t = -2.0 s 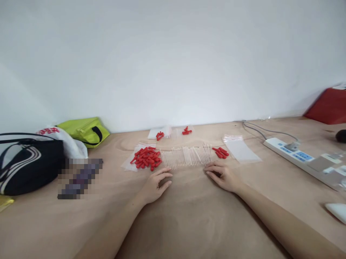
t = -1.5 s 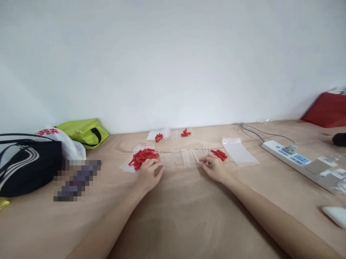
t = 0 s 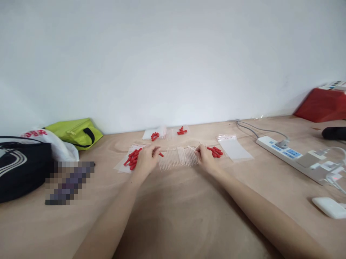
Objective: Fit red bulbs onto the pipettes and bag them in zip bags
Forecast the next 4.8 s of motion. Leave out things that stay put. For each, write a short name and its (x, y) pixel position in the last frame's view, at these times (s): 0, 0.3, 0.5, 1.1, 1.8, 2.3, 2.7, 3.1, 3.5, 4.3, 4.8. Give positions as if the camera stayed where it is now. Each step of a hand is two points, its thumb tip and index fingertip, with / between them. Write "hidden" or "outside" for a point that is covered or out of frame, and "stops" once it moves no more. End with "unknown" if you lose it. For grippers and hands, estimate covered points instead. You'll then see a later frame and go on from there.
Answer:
red rubber bulb: (161, 155) (177, 160) (175, 163) (177, 166) (180, 169) (181, 172) (178, 168) (178, 170) (178, 171) (204, 142) (205, 145)
clear glass pipette: (193, 150) (193, 155) (190, 161) (187, 165) (188, 169) (188, 171) (188, 167) (187, 170) (187, 170) (209, 150) (210, 152)
left hand: (159, 150)/(161, 149) (176, 160)/(176, 159) (179, 165)/(176, 161) (181, 166)/(183, 163) (182, 171)/(185, 172) (183, 172)/(185, 174) (181, 171)/(182, 168) (182, 171)/(183, 172) (183, 172)/(183, 173) (173, 164)/(172, 155) (170, 164)/(170, 161)
right hand: (196, 152)/(194, 153) (198, 160)/(192, 158) (194, 164)/(189, 163) (191, 168)/(186, 167) (191, 170)/(186, 170) (189, 171)/(187, 174) (191, 167)/(189, 168) (192, 169)/(189, 171) (190, 170)/(187, 173) (208, 149)/(207, 148) (211, 150)/(211, 150)

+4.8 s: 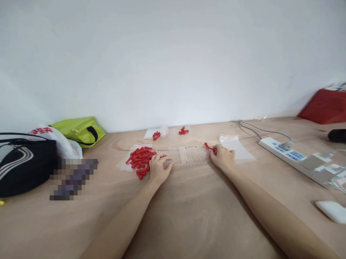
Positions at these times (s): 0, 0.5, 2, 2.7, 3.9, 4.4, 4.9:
red rubber bulb: hidden hidden (197, 152) (188, 164) (187, 169) (187, 170) (192, 156)
clear glass pipette: hidden hidden (176, 154) (178, 164) (179, 169) (179, 169) (182, 161)
left hand: (171, 163)/(171, 160) (169, 162)/(168, 160) (177, 155)/(176, 156) (175, 167)/(178, 166) (175, 170)/(181, 170) (176, 171)/(182, 171) (176, 164)/(179, 164)
right hand: (212, 150)/(213, 151) (211, 147)/(211, 149) (198, 156)/(194, 152) (189, 167)/(184, 166) (186, 171)/(183, 171) (184, 173)/(183, 172) (188, 159)/(188, 157)

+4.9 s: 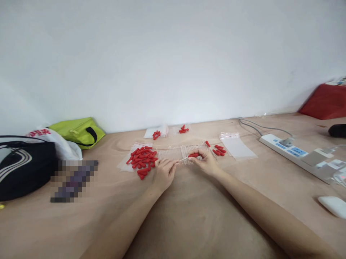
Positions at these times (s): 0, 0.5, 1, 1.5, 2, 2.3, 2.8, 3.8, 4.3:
red rubber bulb: (194, 155) (215, 135) (210, 144) stops
clear glass pipette: (183, 160) (217, 150) (214, 153) stops
red rubber bulb: hidden hidden hidden hidden hidden (218, 146) (193, 159) (192, 168) (191, 172)
clear glass pipette: hidden hidden hidden hidden hidden (181, 148) (179, 165) (183, 168) (183, 170)
left hand: (177, 164)/(180, 163) (177, 166)/(179, 164) (177, 166)/(179, 167) (174, 162)/(172, 163) (184, 153)/(181, 154) (182, 152)/(180, 154) (176, 167)/(179, 167) (178, 170)/(183, 168) (175, 171)/(184, 171)
right hand: (189, 158)/(189, 155) (213, 137)/(214, 133) (213, 143)/(214, 143) (215, 152)/(218, 155) (217, 152)/(218, 152) (220, 150)/(221, 152) (195, 161)/(189, 160) (191, 171)/(187, 169) (191, 172)/(188, 173)

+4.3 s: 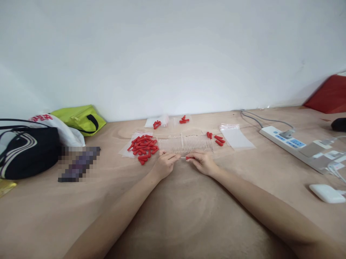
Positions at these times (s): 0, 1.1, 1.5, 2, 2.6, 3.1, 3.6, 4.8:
red rubber bulb: (189, 160) (187, 160) (203, 140) (221, 130) (214, 135) stops
clear glass pipette: (181, 158) (180, 160) (190, 145) (218, 144) (214, 145) stops
red rubber bulb: hidden hidden hidden hidden hidden (220, 134) (222, 122) (192, 158)
clear glass pipette: hidden hidden hidden hidden hidden (181, 136) (180, 136) (180, 158)
left hand: (173, 159)/(182, 159) (177, 161)/(185, 160) (178, 156)/(178, 147) (177, 155)/(178, 155) (176, 146)/(174, 146) (183, 139)/(179, 141) (177, 140)/(176, 141) (176, 159)/(179, 158)
right hand: (188, 160)/(185, 160) (186, 162)/(184, 162) (198, 142)/(199, 137) (218, 134)/(217, 128) (217, 135)/(218, 137) (217, 136)/(218, 137) (218, 124)/(216, 122) (190, 161)/(187, 160)

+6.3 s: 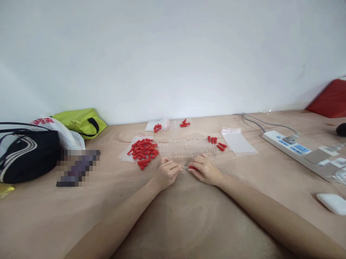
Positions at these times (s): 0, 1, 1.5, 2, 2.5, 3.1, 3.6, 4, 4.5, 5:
red rubber bulb: (191, 168) (211, 130) (211, 138) stops
clear glass pipette: (183, 168) (214, 146) (215, 148) (215, 149) hidden hidden hidden hidden hidden hidden
red rubber bulb: (223, 145) hidden hidden (225, 143) (206, 139) (197, 155) (197, 153) (195, 157) (192, 161) (191, 164)
clear glass pipette: hidden hidden hidden hidden hidden hidden (162, 144) (180, 160) (182, 161) (183, 164)
left hand: (181, 168)/(182, 169) (181, 164)/(183, 161) (181, 166)/(184, 165) (174, 160)/(172, 162) (160, 147)/(156, 146) (161, 148)/(156, 148) (161, 143)/(158, 145) (178, 162)/(180, 164) (179, 163)/(182, 164) (179, 163)/(183, 167)
right hand: (189, 169)/(187, 170) (209, 135)/(209, 130) (216, 137)/(218, 136) (221, 144)/(224, 147) (206, 141)/(208, 143) (197, 157)/(198, 158) (197, 156)/(195, 151) (196, 159)/(191, 159) (192, 163)/(189, 163) (191, 165)/(187, 166)

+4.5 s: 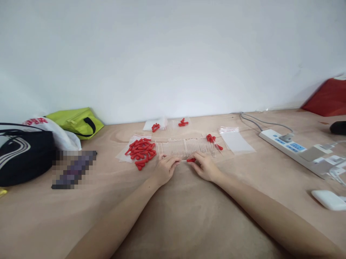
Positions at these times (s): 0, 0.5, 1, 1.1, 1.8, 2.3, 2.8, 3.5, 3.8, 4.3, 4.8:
red rubber bulb: (191, 160) (190, 164) (191, 165) (191, 165) (191, 164) (202, 138) (210, 134) (198, 146) (205, 137) (216, 138) (216, 137)
clear glass pipette: (181, 161) (182, 164) (182, 165) (182, 165) (182, 165) (193, 153) (215, 146) (207, 148) (213, 145) (218, 146) (218, 148)
right hand: (191, 163)/(188, 162) (189, 165)/(186, 166) (188, 168)/(186, 167) (188, 167)/(186, 166) (188, 166)/(187, 166) (200, 143)/(200, 136) (209, 136)/(209, 131) (208, 152)/(211, 151) (211, 144)/(215, 148) (217, 143)/(221, 147) (223, 148)/(218, 146)

